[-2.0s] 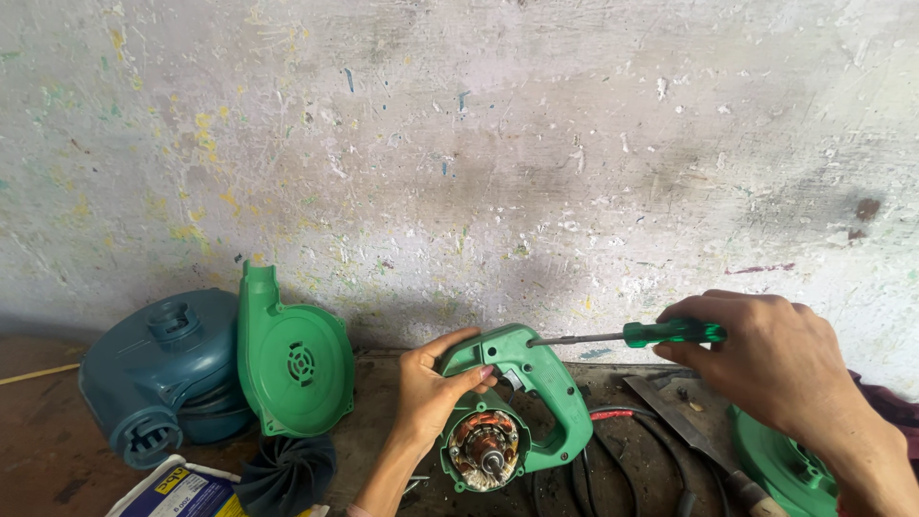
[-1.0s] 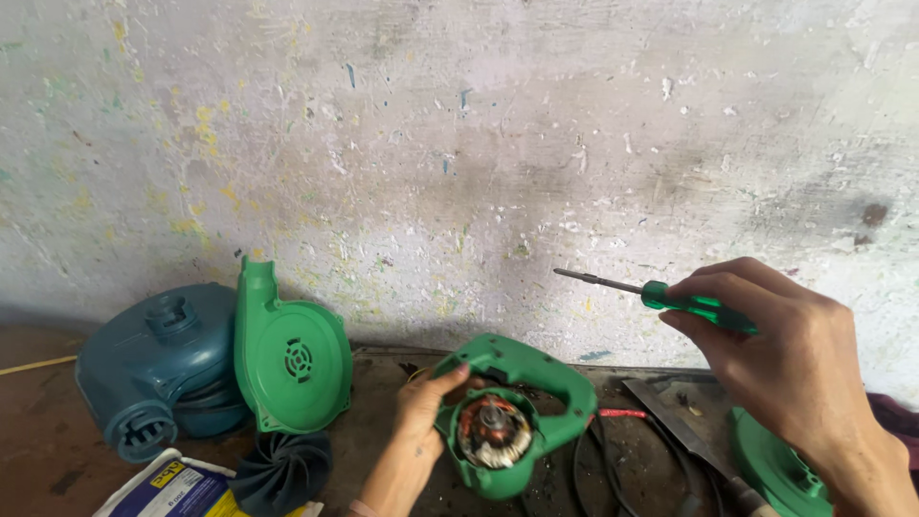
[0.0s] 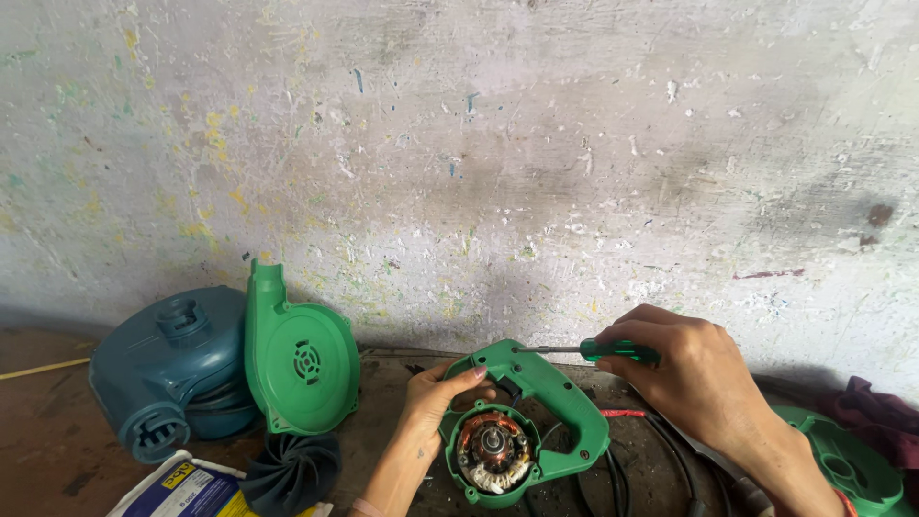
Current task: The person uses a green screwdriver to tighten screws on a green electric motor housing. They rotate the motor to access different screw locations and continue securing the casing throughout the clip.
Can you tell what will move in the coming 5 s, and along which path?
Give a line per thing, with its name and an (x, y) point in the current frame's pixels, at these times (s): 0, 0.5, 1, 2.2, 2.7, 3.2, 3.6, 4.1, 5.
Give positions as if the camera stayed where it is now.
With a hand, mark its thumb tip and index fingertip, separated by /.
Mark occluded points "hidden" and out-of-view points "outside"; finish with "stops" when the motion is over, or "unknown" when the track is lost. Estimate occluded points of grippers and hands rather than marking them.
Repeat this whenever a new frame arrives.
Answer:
green electric motor housing: (520, 421) (526, 421) (535, 431) (537, 432) (537, 432) (541, 440) (541, 435) (541, 434) (543, 422)
green-handled screwdriver: (593, 349) (599, 349) (631, 347) (632, 355) (625, 355) (638, 370) (629, 369) (639, 380) (644, 374)
left hand: (479, 373)/(479, 368) (484, 369)/(483, 356) (502, 388)/(502, 352) (502, 392)/(504, 353) (498, 390)/(500, 350) (506, 395)/(513, 354) (505, 394)/(511, 352) (506, 398)/(514, 355) (510, 403)/(518, 358)
right hand: (600, 366)/(597, 342) (641, 373)/(600, 345) (691, 366)/(636, 343) (673, 376)/(634, 354) (646, 381)/(635, 357) (644, 380)/(654, 360) (646, 394)/(643, 374) (644, 395)/(678, 392) (651, 392)/(682, 391)

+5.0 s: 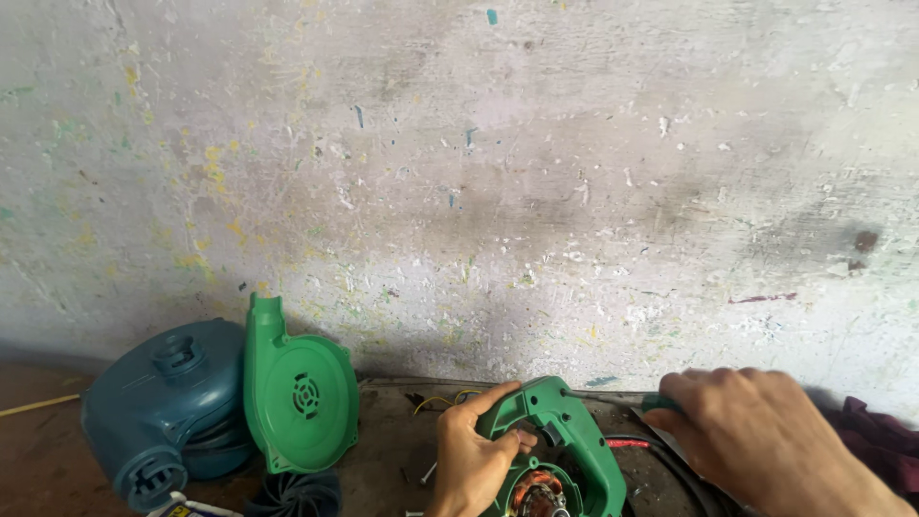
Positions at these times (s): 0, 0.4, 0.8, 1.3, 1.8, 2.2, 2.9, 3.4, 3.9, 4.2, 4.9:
green-handled screwdriver: (649, 404) (653, 409) (637, 385) (651, 404) (645, 398) (661, 417) (668, 421) (632, 392) (632, 376) (634, 382) (660, 401)
right hand: (657, 422)/(688, 421) (699, 400)/(665, 380) (676, 394)/(660, 381) (660, 424)/(695, 413) (679, 411)/(667, 396) (685, 439)/(716, 442) (689, 440)/(702, 413) (657, 405)/(639, 378) (671, 383)/(642, 370) (668, 396)/(651, 376) (666, 419)/(686, 417)

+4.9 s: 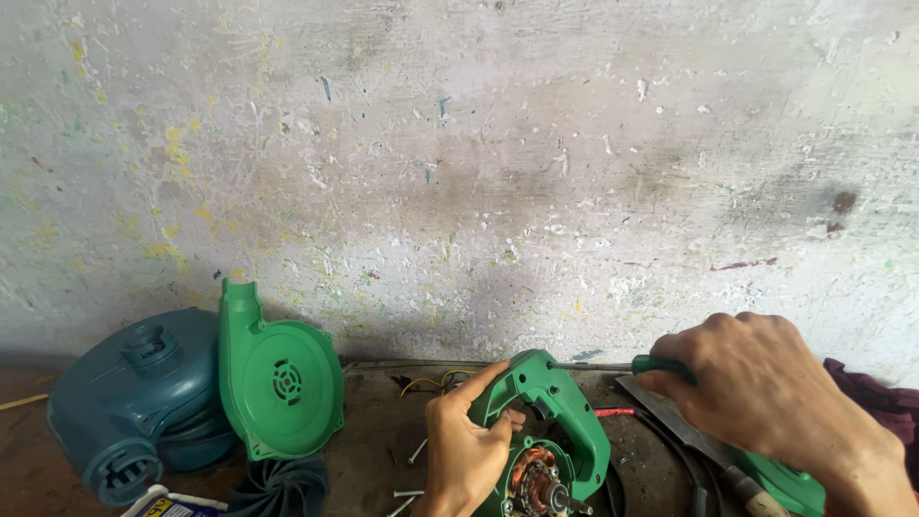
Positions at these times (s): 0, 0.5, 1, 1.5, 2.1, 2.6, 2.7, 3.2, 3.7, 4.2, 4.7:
green electric motor housing: (536, 437) (504, 420) (491, 411) stops
green-handled screwdriver: (643, 368) (626, 361) (617, 362) (613, 361) (609, 359) (609, 367) (604, 358) (609, 376) (601, 351) (605, 358) (611, 370)
left hand: (500, 418)/(508, 359) (464, 394)/(459, 351) (449, 382)/(443, 342) (450, 382)/(446, 342) (459, 387)/(457, 339) stops
right hand: (649, 386)/(669, 382) (642, 384)/(638, 355) (622, 381)/(618, 354) (623, 376)/(617, 354) (625, 363)/(623, 354) (625, 371)/(618, 347) (618, 360)/(615, 347) (605, 386)/(643, 387) (624, 347)/(607, 334) (606, 371)/(625, 359) (649, 364)/(636, 366)

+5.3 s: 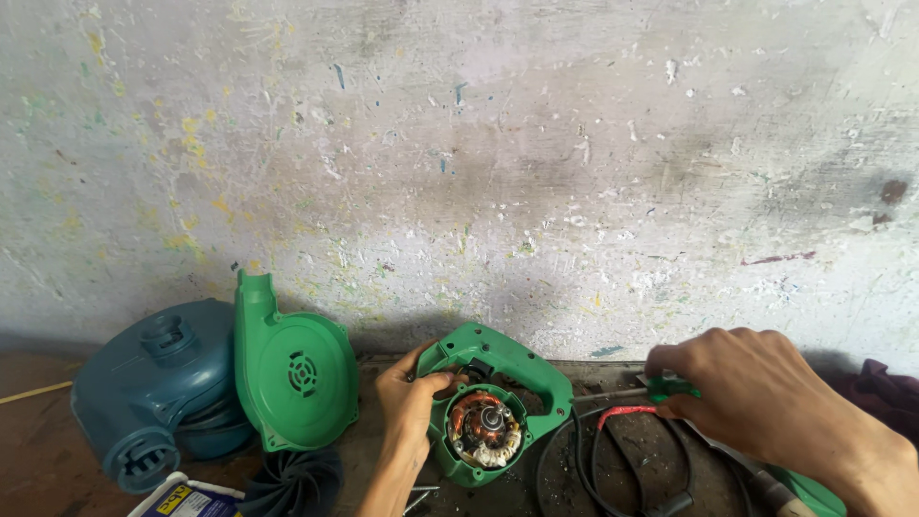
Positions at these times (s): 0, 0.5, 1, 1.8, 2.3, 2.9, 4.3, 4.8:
green electric motor housing: (492, 402) (495, 404) (492, 405) (499, 405) (480, 392) (479, 387) (487, 394) (487, 394)
green-handled screwdriver: (655, 391) (646, 400) (621, 376) (636, 402) (599, 424) (588, 432) (607, 441) (606, 422)
left hand: (446, 381)/(443, 342) (450, 380)/(445, 342) (448, 379)/(442, 341) (470, 382)/(469, 356) (456, 381)/(450, 332) (455, 377)/(455, 339) (458, 399)/(469, 348) (459, 399)/(469, 345)
right hand: (666, 404)/(656, 381) (662, 415)/(639, 386) (643, 372)/(631, 368) (674, 395)/(651, 384) (640, 449)/(600, 404) (638, 477)/(598, 427) (614, 447)/(594, 436) (648, 451)/(620, 414)

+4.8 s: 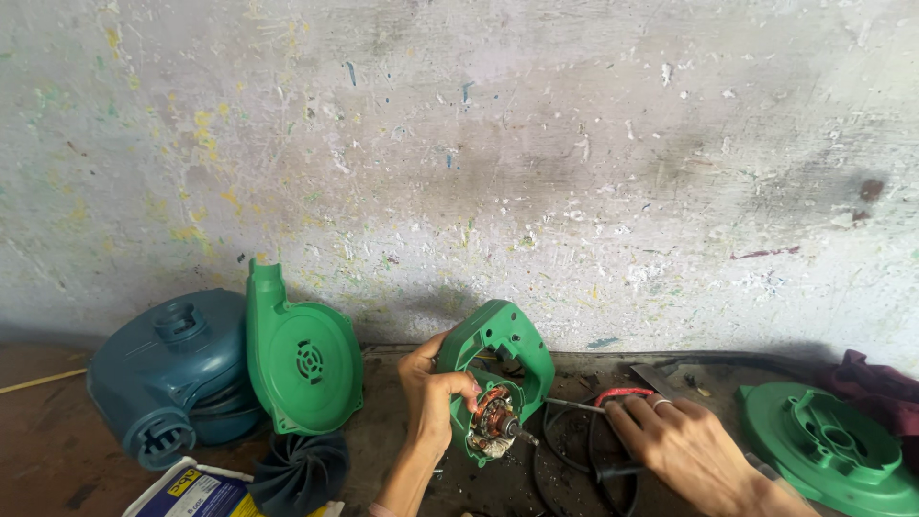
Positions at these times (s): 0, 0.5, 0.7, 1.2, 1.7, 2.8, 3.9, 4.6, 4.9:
green-handled screwdriver: (606, 411) (608, 426) (620, 432) (614, 410) (614, 431) (622, 415) (617, 420) (620, 429) (618, 411)
left hand: (467, 386)/(477, 335) (467, 388)/(477, 335) (469, 385)/(474, 330) (468, 385)/(474, 332) (470, 389)/(478, 336) (462, 379)/(468, 334) (465, 383)/(471, 333) (459, 381)/(466, 333) (439, 375)/(449, 332)
right hand: (647, 438)/(620, 403) (616, 427)/(630, 451) (607, 452)/(602, 409) (658, 421)/(615, 382) (619, 428)/(650, 458) (654, 440)/(635, 411) (652, 448)/(620, 411) (620, 443)/(623, 428) (661, 442)/(627, 405)

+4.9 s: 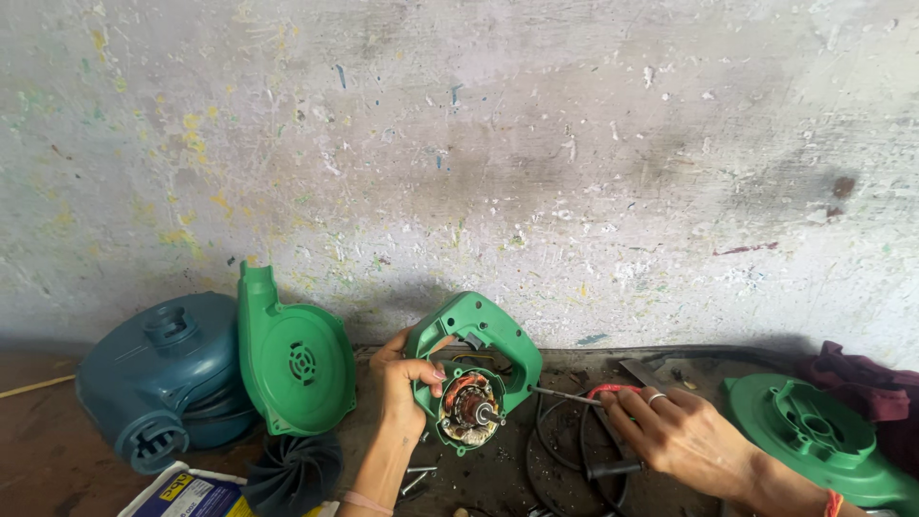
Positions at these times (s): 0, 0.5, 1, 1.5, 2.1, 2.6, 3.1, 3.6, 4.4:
green electric motor housing: (472, 372) (477, 371) (485, 381) stops
green-handled screwdriver: (605, 404) (603, 423) (588, 425) (599, 435) (599, 420) (604, 435) (602, 427) (596, 435) (598, 419)
left hand: (430, 372)/(438, 330) (431, 370)/(439, 332) (454, 385)/(465, 334) (456, 388)/(468, 336) (458, 386)/(469, 335) (461, 391)/(476, 342) (459, 390)/(470, 340) (463, 395)/(476, 341) (470, 393)/(477, 341)
right hand: (646, 432)/(612, 398) (607, 439)/(605, 412) (621, 461)/(576, 408) (599, 431)/(584, 432) (639, 448)/(604, 408) (603, 426)/(603, 447) (624, 451)/(606, 408) (592, 442)/(582, 429) (619, 445)/(596, 396)

